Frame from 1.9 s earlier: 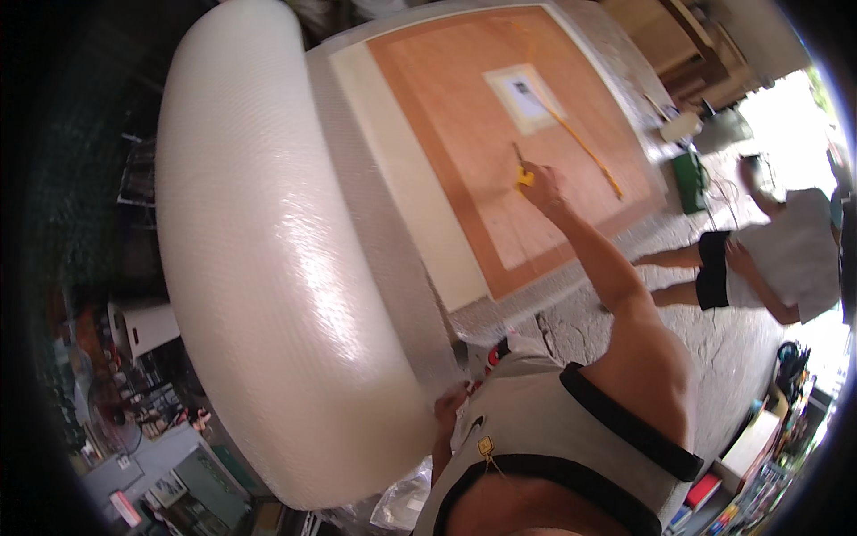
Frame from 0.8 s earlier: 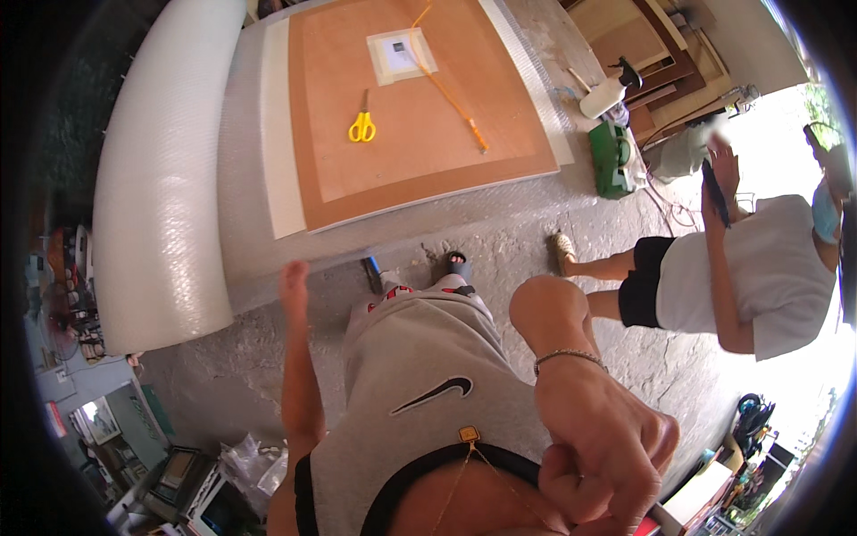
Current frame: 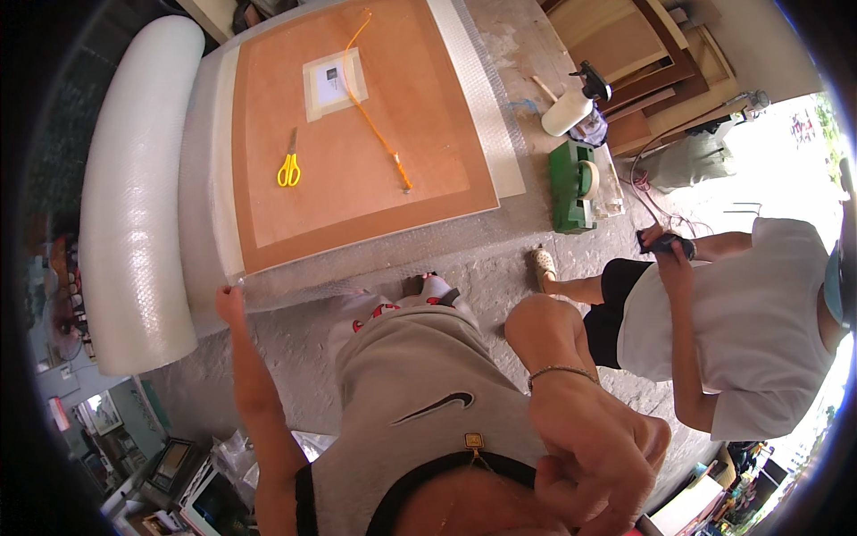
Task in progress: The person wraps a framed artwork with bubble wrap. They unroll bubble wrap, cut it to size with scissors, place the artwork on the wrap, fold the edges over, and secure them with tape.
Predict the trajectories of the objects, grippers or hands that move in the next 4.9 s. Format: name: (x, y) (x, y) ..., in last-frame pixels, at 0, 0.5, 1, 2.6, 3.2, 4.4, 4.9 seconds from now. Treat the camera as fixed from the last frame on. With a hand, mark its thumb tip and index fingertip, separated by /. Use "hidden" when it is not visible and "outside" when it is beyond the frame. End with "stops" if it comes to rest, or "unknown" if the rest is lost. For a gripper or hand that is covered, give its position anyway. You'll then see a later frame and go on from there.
green tape dispenser: (573, 188) (573, 188) (574, 183) (363, 124) stops
cut sheet of bubble wrap: (382, 252) (382, 252) (364, 260) (331, 277) (305, 284) (310, 247) (332, 241)
left hand: (235, 289)/(229, 290) (231, 280)/(229, 276) (246, 284)/(245, 277) (298, 295)/(285, 272) (277, 298)/(262, 298) (257, 237)/(262, 252) (263, 246)/(257, 250)
right hand: (600, 528)/(568, 500) (557, 230)/(590, 236) (564, 212)/(594, 210) (290, 273)/(280, 266) (277, 266)/(276, 258) (283, 246)/(274, 237) (269, 243)/(268, 234)

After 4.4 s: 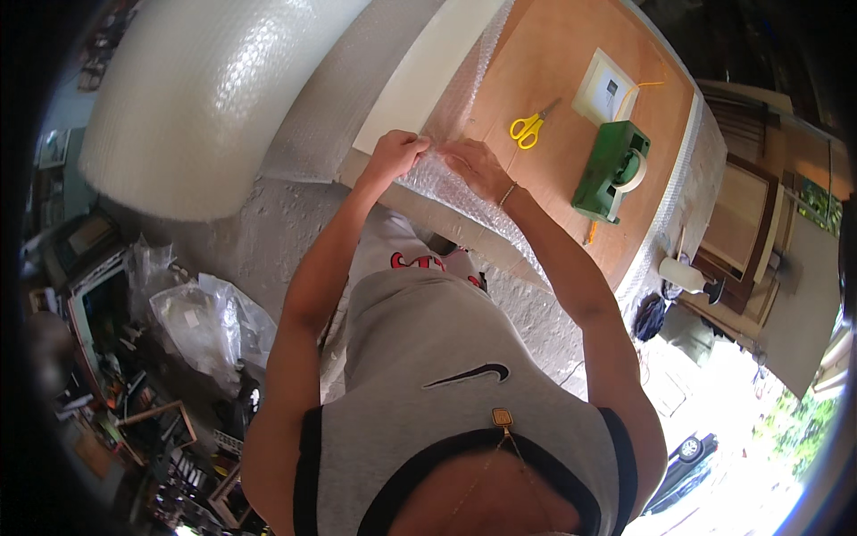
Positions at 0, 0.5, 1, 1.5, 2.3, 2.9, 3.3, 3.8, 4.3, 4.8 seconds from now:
cut sheet of bubble wrap: (475, 204) (502, 230) (496, 225) (498, 224) (477, 202) (470, 199) (508, 227) (501, 221) (501, 217) (469, 207)
left hand: (429, 140)/(419, 158) (425, 154)/(412, 150) (412, 135)/(402, 136) (412, 131)/(402, 132) (422, 133)/(420, 133) (416, 135)/(409, 136) (410, 126)/(394, 126) (410, 127)/(394, 134) (398, 138)/(392, 144) (392, 160)/(392, 149)
right hand: (447, 174)/(444, 156) (433, 156)/(442, 150) (556, 188)/(568, 192) (596, 218)/(601, 205) (423, 149)/(423, 142) (416, 142)/(418, 109) (495, 151)/(520, 135) (613, 201)/(597, 197) (597, 223)/(602, 223) (411, 165)/(411, 157)

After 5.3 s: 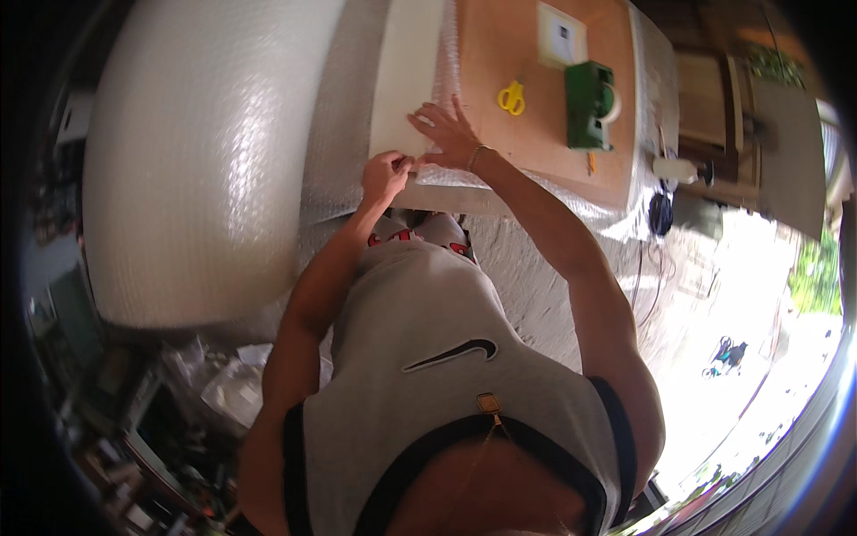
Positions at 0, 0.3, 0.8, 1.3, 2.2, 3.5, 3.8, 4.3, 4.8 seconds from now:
cut sheet of bubble wrap: (516, 185) (523, 184) (534, 204) (556, 197) (557, 206) (568, 192) (553, 185) (547, 184) (541, 185)
left hand: (413, 156)/(406, 162) (403, 154)/(391, 170) (590, 199)/(602, 179) (591, 201)/(620, 182) (596, 204)/(594, 194) (608, 188)/(605, 179) (608, 186)/(600, 182) stops
right hand: (420, 164)/(408, 140) (413, 162)/(414, 127) (616, 196)/(624, 201) (594, 203)/(591, 196) (590, 232)/(597, 231) (615, 172)/(614, 169) (576, 128)/(565, 125) (571, 151)/(571, 146) (613, 191)/(611, 189)

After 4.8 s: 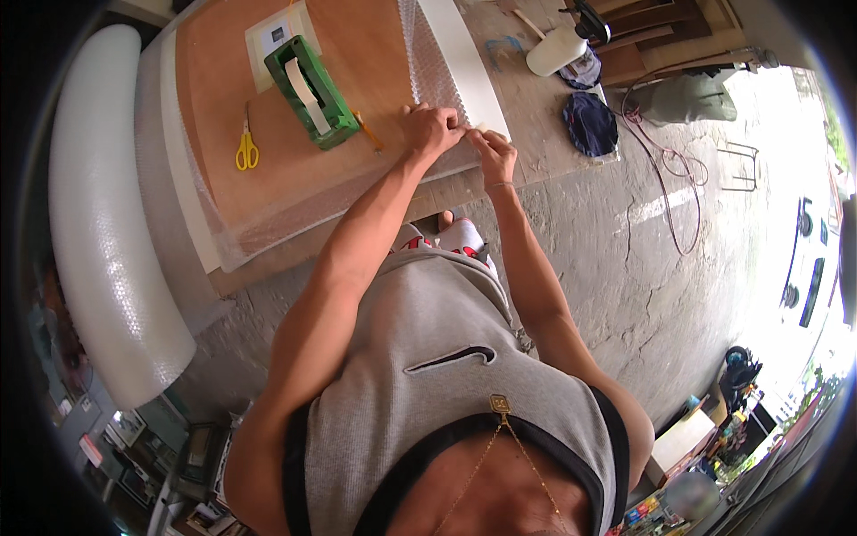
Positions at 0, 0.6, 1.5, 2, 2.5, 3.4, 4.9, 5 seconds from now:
yellow-handled scissors: (246, 145) (246, 145) (246, 145) (246, 145) (246, 145) (246, 145) (291, 133) (364, 115)
green tape dispenser: (311, 91) (311, 91) (311, 91) (311, 91) (311, 91) (311, 91) (550, 123) (551, 129)
cut sheet of bubble wrap: (355, 194) (361, 190) (326, 201) (338, 201) (360, 195) (374, 180) (386, 182) (386, 182)
left hand: (470, 128)/(449, 128) (471, 134)/(448, 130) (437, 166)/(428, 142) (440, 163)/(432, 138) (467, 147)/(457, 128) (468, 149)/(453, 131) (292, 108)/(288, 116) (360, 91)/(356, 95)
right hand: (474, 136)/(477, 134) (474, 125)/(475, 118) (328, 119)/(329, 126) (457, 134)/(463, 128) (474, 148)/(483, 144) (471, 145)/(473, 142) (543, 173)/(568, 151) (546, 177)/(573, 153)

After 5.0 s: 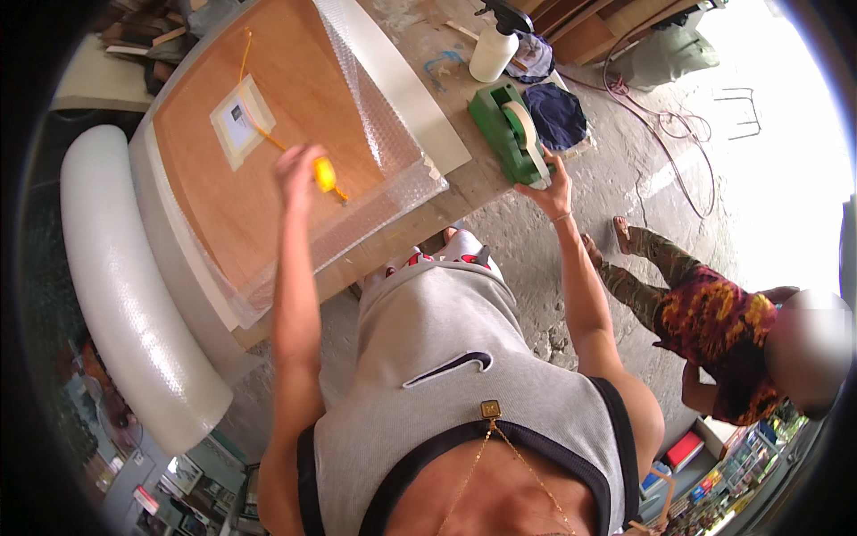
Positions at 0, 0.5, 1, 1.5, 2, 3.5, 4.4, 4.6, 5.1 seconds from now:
yellow-handled scissors: (323, 173) (459, 113) stops
framed artwork with wooden backing: (272, 145) (272, 145) (266, 142) (269, 155) (292, 212) (296, 203) (195, 230) (208, 267) (252, 260)
cut sheet of bubble wrap: (348, 234) (348, 234) (318, 250) (291, 285) (340, 353) (312, 346) (285, 151) (274, 121) (210, 282)
left hand: (316, 149)/(315, 154) (449, 108)/(426, 93) (231, 291)/(222, 306) (234, 288)/(246, 300) (268, 335)/(281, 336) (194, 104)/(201, 103) (70, 364)/(73, 351) (130, 446)/(130, 436) (265, 463)/(261, 450)
right hand: (517, 184)/(540, 153) (489, 203)/(505, 183) (425, 183)/(443, 158) (436, 172)/(468, 159) (480, 242)/(508, 231) (393, 342)/(396, 346) (350, 146)/(369, 154) (335, 116)/(353, 129) (261, 86)/(283, 70)

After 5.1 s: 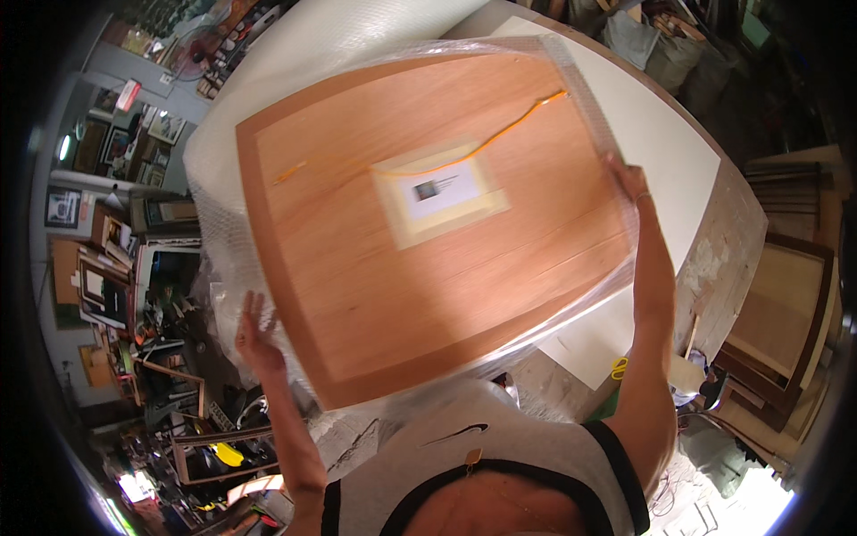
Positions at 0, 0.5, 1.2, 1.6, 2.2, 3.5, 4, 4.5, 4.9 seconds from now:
framed artwork with wooden backing: (439, 217) (464, 222) (541, 241) (528, 242) (505, 254) stops
cut sheet of bubble wrap: (442, 241) (314, 320) (429, 356) (424, 344) (426, 341) (410, 321) (417, 320) (397, 331) (421, 294)
left hand: (239, 313)/(247, 295) (289, 320)/(299, 297) (437, 366)/(431, 376) (457, 376)/(440, 384) (353, 210)/(345, 206) (376, 301)/(385, 278) (386, 293)/(387, 282) (347, 299)/(349, 309) (393, 212)/(391, 228)
right hand: (607, 161)/(620, 168) (617, 216)/(648, 200) (648, 272)/(653, 281) (548, 391)/(566, 387) (585, 396)/(589, 409) (387, 277)/(392, 270) (393, 278)/(396, 271) (398, 284)/(395, 272) (404, 250)/(411, 247)

